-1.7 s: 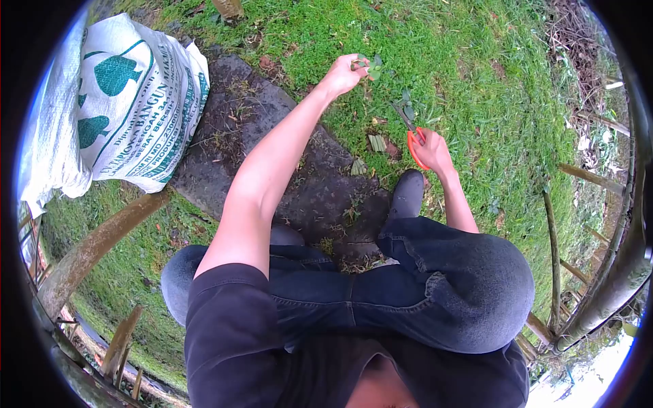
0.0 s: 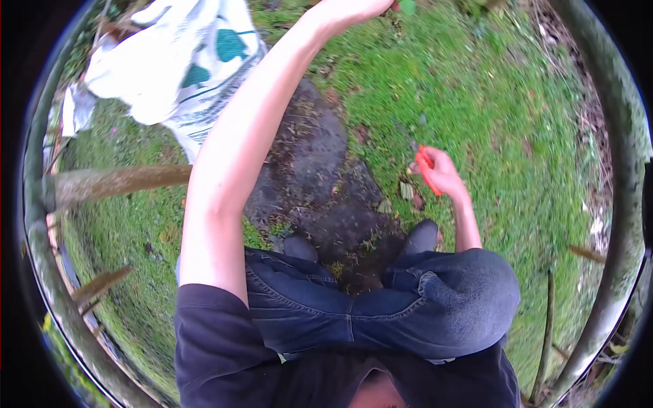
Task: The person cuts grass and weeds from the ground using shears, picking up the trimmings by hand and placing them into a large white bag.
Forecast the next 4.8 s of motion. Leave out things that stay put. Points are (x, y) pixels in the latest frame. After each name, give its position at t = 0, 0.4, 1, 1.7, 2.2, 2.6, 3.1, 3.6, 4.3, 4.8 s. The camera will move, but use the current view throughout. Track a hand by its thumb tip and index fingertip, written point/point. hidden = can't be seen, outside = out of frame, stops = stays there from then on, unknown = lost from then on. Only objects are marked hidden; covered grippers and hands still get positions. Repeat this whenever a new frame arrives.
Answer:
orange-handled shears: (420, 158) (393, 43) (449, 186) (470, 185) (459, 180) (460, 184) (462, 183) (461, 183) (467, 173) (503, 150)
handful of green and brown leaves: (404, 6) (115, 40) hidden hidden hidden hidden hidden hidden hidden hidden
right hand: (410, 166)/(417, 163) (375, 69)/(394, 62) (442, 189)/(443, 187) (460, 183)/(461, 184) (452, 179)/(455, 183) (450, 183)/(455, 184) (450, 183)/(456, 185) (448, 184)/(455, 186) (455, 174)/(461, 176) (491, 150)/(496, 153)

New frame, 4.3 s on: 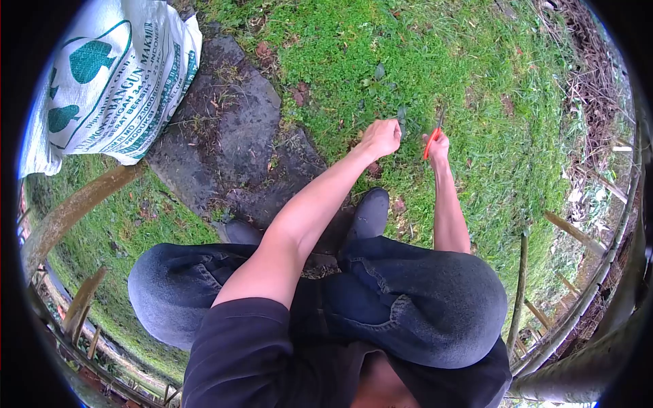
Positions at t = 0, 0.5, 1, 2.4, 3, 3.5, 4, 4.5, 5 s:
orange-handled shears: (436, 134) (483, 118) (462, 142) (382, 9) hidden hidden hidden outside (229, 98)
small pinch of grass trimmings: hidden hidden (430, 139) outside hidden hidden hidden hidden hidden
left hand: (396, 133)/(397, 133) (423, 130)/(423, 124) (430, 140)/(431, 134) outside unknown
right hand: (421, 134)/(428, 137) (468, 115)/(474, 119) (448, 137)/(452, 140) (338, 22)/(346, 17) unknown

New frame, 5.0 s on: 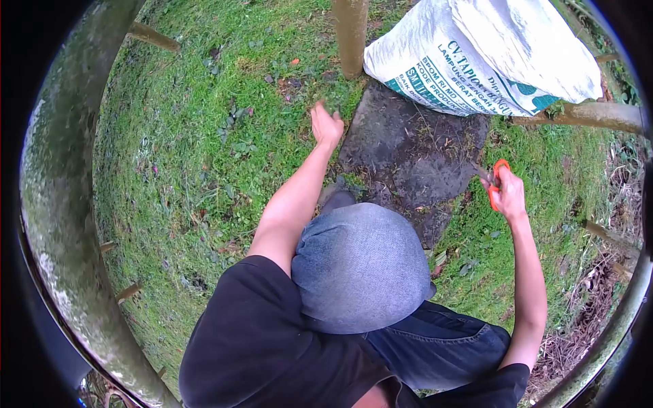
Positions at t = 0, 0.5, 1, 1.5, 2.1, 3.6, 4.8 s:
orange-handled shears: (492, 182) (416, 120) (376, 123) (377, 119) (365, 129) (311, 128) (317, 144)
bunch of grass and weeds: hidden hidden hidden hidden hidden (247, 160) (274, 159)
left hand: (335, 114)/(321, 101) (305, 144)/(304, 146) (278, 163)/(280, 178) (249, 172)/(255, 172) (300, 221)/(292, 214) (254, 155)/(255, 150) (284, 156)/(278, 156)
right hand: (484, 180)/(498, 178) (410, 126)/(425, 120) (380, 127)/(383, 119) (381, 125)/(386, 118) (369, 133)/(373, 123) (310, 135)/(316, 126) (308, 148)/(316, 152)

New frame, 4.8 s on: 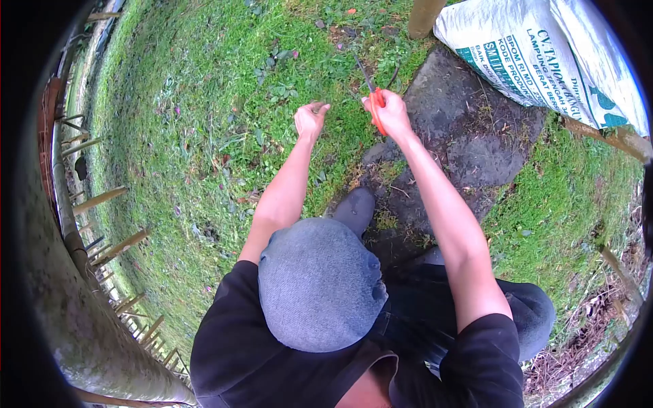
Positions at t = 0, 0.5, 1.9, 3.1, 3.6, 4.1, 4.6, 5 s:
bunch of grass and weeds: (317, 107) (315, 112) (314, 106) (305, 83) (275, 84) (289, 87) (291, 87) (295, 91)
left hand: (329, 105)/(322, 104) (324, 108)/(319, 109) (323, 100)/(317, 101) (312, 78)/(309, 80) (272, 77)/(280, 80) (287, 78)/(291, 83) (304, 84)/(283, 79) (305, 87)/(296, 83)

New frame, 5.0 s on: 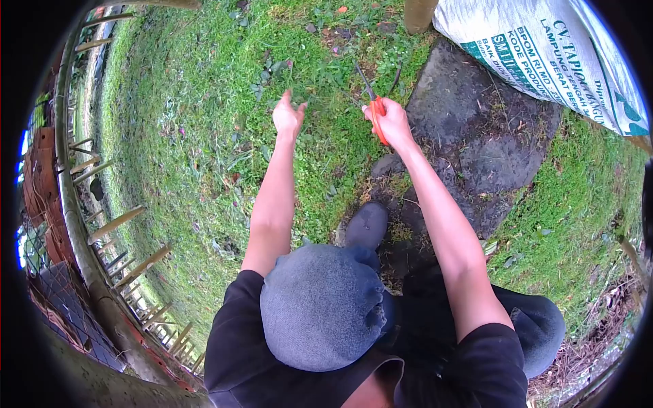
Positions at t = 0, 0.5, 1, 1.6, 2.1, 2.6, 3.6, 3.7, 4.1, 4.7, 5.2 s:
orange-handled shears: (375, 106) (375, 104) (383, 104) (383, 102) (383, 101) (391, 99) (397, 91) (400, 93) (497, 96) (548, 135) (545, 113)
bunch of grass and weeds: (294, 104) (315, 95) (309, 93) (276, 106) (292, 80) (332, 55) (327, 64) (332, 64) outside hidden hidden
left hand: (304, 99)/(294, 96) (327, 94)/(314, 86) (316, 83)/(313, 87) (278, 96)/(278, 100) (307, 78)/(291, 72) (342, 54)/(328, 52) (335, 52)/(336, 63) (345, 51)/(345, 65) outside unknown
right hand: (362, 108)/(371, 115) (363, 105)/(371, 112) (370, 105)/(378, 113) (369, 103)/(377, 111) (368, 101)/(376, 108) (377, 101)/(386, 109) (383, 90)/(389, 98) (385, 89)/(391, 98) (484, 80)/(486, 91) (544, 120)/(542, 137) (538, 93)/(533, 109)

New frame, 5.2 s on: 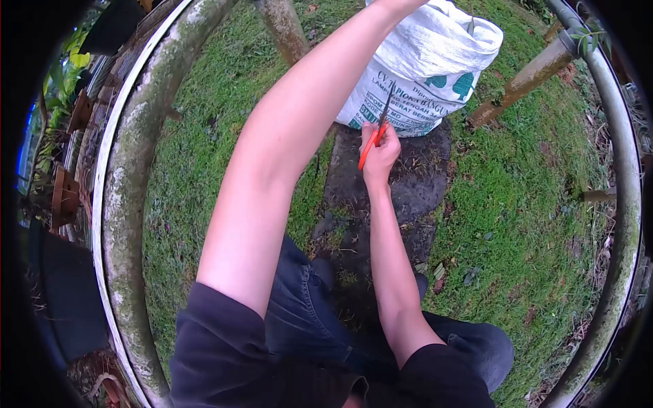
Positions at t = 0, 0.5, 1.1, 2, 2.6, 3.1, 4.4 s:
orange-handled shears: (379, 133) (341, 147) (309, 163) (299, 166) (303, 166) (298, 172) (308, 172)
left hand: outside (311, 104)/(300, 117) (264, 167)/(260, 160) (270, 168)/(265, 168) (269, 167)/(264, 165) (280, 166)/(279, 168) (278, 157)/(275, 158)
right hand: (366, 125)/(370, 136) (329, 143)/(337, 153) (300, 166)/(309, 168) (293, 169)/(300, 169) (296, 168)/(304, 168) (288, 173)/(294, 176) (300, 172)/(307, 176)

